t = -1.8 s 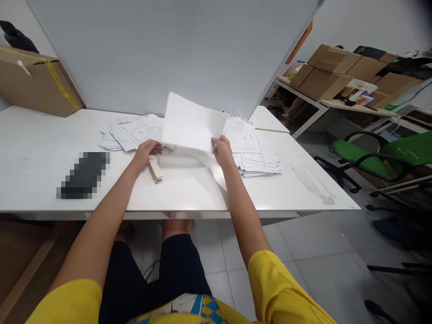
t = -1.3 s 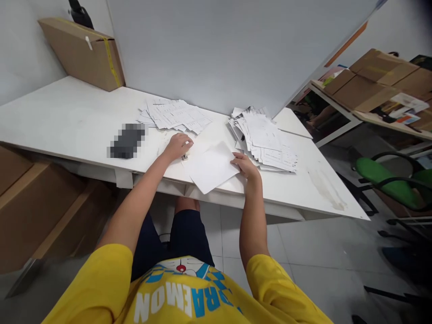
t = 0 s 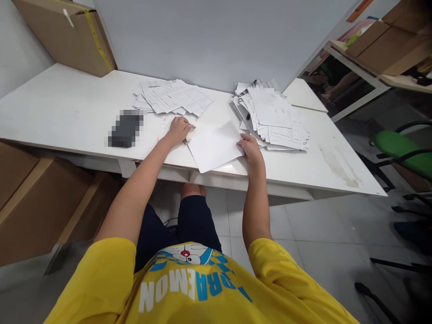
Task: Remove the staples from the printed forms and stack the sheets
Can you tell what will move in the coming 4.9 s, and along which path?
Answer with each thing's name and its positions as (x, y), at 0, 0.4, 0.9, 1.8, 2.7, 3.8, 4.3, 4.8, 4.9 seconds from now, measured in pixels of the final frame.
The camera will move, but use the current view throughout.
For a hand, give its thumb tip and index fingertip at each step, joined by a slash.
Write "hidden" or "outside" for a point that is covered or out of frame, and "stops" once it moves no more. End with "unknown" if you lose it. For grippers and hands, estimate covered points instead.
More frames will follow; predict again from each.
white paper sheets, blank side up: (215, 146) (214, 147) (262, 118) (263, 112) stops
printed form with grid boxes: hidden (192, 100) (192, 100) (192, 100) (194, 102) (167, 104) (172, 105) (181, 112) (184, 112)
left hand: (189, 125)/(195, 130) (188, 124)/(195, 129) (186, 125)/(193, 132) (168, 116)/(174, 123) (169, 117)/(175, 126) (173, 113)/(177, 112) (170, 110)/(171, 111) (184, 123)/(184, 119) (184, 124)/(184, 120)
right hand: (237, 143)/(232, 136) (237, 143)/(235, 136) (266, 134)/(269, 128) (189, 120)/(194, 109) (194, 117)/(193, 121) (175, 123)/(174, 128) (194, 104)/(196, 95) (202, 106)/(203, 101) (201, 107)/(202, 100)

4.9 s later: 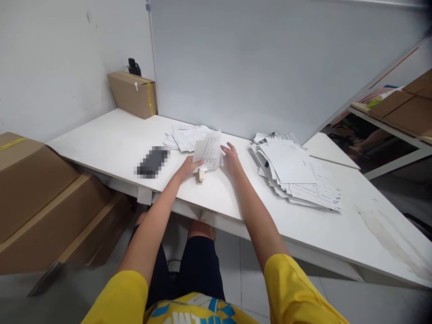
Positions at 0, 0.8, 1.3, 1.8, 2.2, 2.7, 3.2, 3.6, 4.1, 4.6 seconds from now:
printed form with grid boxes: (208, 151) (211, 145) (213, 148) (213, 146) (207, 144) (208, 144) (209, 144) (209, 144) (210, 144) (221, 205)
left hand: (207, 162)/(207, 159) (196, 152)/(195, 149) (195, 150)/(193, 146) (192, 150)/(192, 146) (189, 149)/(190, 147) (190, 149)/(191, 148) (191, 149)/(191, 148) (191, 148)/(190, 148) (195, 148)/(195, 148) (206, 163)/(210, 165)
right hand: (224, 149)/(225, 142) (229, 151)/(231, 149) (233, 147)/(236, 146) (232, 146)/(236, 144) (226, 149)/(229, 148) (225, 149)/(228, 149) (227, 148)/(231, 149) (226, 149)/(230, 149) (225, 151)/(226, 145) (242, 209)/(239, 197)

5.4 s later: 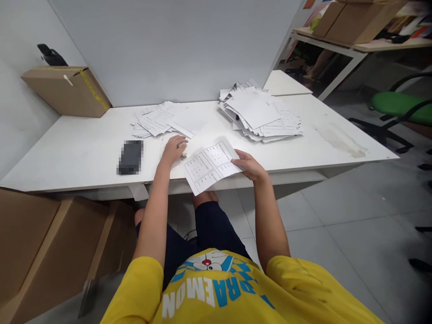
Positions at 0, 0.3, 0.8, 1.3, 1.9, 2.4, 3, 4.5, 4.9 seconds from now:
printed form with grid boxes: (211, 165) (208, 162) (210, 163) (209, 162) (212, 159) (257, 113) (245, 110) stops
left hand: (184, 145)/(189, 143) (184, 143)/(189, 143) (187, 144)/(192, 143) (188, 148)/(193, 147) (186, 145)/(191, 147) (185, 146)/(190, 147) (177, 144)/(182, 142) (167, 126)/(172, 120) (178, 130)/(166, 110)
right hand: (230, 160)/(225, 152) (229, 159)/(224, 151) (230, 161)/(223, 153) (229, 162)/(222, 154) (234, 161)/(230, 150) (265, 133)/(279, 126) (229, 122)/(244, 113) (190, 131)/(183, 116) (192, 133)/(183, 125)

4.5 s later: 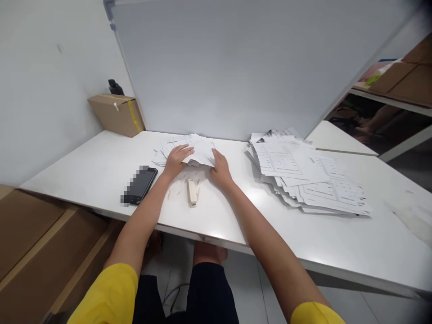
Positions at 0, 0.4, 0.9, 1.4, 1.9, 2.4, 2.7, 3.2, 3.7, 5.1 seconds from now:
faintly printed form sheets: (199, 151) (196, 154) (196, 157) (192, 151) (203, 155) (201, 158) (221, 139) (224, 232) (223, 228) (225, 224)
left hand: (187, 158)/(194, 153) (197, 167)/(190, 144) (181, 145)/(191, 146) (183, 152)/(184, 150) (178, 150)/(179, 151) (181, 153)/(182, 150) (189, 155)/(190, 150) (208, 177)/(209, 182) (210, 184)/(212, 187) (206, 185)/(219, 185)
right hand: (211, 167)/(207, 150) (212, 170)/(205, 159) (216, 170)/(206, 155) (214, 166)/(226, 146) (221, 161)/(224, 157) (220, 162)/(220, 162) (238, 157)/(237, 154) (253, 236)/(250, 233) (252, 230)/(248, 222) (252, 225)/(251, 212)

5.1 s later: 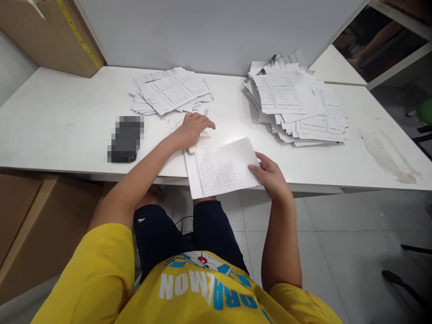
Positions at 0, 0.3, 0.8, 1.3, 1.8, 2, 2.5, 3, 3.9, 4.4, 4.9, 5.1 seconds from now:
faintly printed form sheets: (222, 168) (222, 169) (247, 158) (283, 96) (284, 100) stops
printed form with grid boxes: (175, 90) (175, 90) (175, 90) (175, 90) (175, 90) (175, 90) (186, 95) (197, 89) (184, 89) (183, 96) (183, 96) (178, 100)
left hand: (199, 134)/(214, 132) (195, 132)/(212, 132) (199, 121)/(203, 128) (173, 111)/(171, 95) (170, 113)/(172, 101) (175, 111)/(180, 106) (183, 114)/(191, 109) (175, 111)/(179, 110) (147, 84)/(157, 93) (159, 91)/(163, 92) (165, 93)/(169, 98) (168, 97)/(166, 96)
right hand: (248, 164)/(245, 154) (247, 165)/(246, 154) (266, 164)/(271, 149) (292, 113)/(320, 104) (263, 117)/(274, 99) (237, 121)/(232, 109) (205, 118)/(203, 102) (220, 105)/(212, 101) (212, 109)/(201, 101) (206, 111)/(193, 103) (203, 113)/(191, 106) (195, 118)/(192, 108)

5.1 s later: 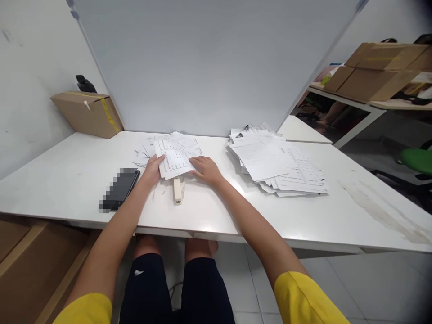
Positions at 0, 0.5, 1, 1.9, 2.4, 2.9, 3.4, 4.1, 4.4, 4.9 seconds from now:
printed form with grid boxes: (174, 157) (184, 158) (188, 156) (185, 192) (218, 267) (211, 264) (207, 242) (204, 242) (275, 234) hidden
cream stapler: (178, 190) (178, 190) (178, 190) (178, 190) (179, 190) (182, 194) (180, 196) (182, 199) (177, 199) (177, 199)
left hand: (167, 155)/(167, 154) (168, 156)/(169, 150) (170, 159)/(172, 157) (174, 159)/(182, 169) (189, 179)/(190, 180) (188, 186)/(194, 179) (187, 189)/(194, 182) (188, 190)/(194, 181) (184, 191)/(191, 180) (178, 186)/(178, 172)
right hand: (188, 171)/(187, 161) (206, 156)/(205, 152) (208, 159)/(206, 157) (209, 179)/(212, 177) (253, 266)/(244, 249) (245, 272)/(239, 254) (238, 246)/(234, 228) (235, 248)/(230, 233) (294, 248)/(296, 242) unknown

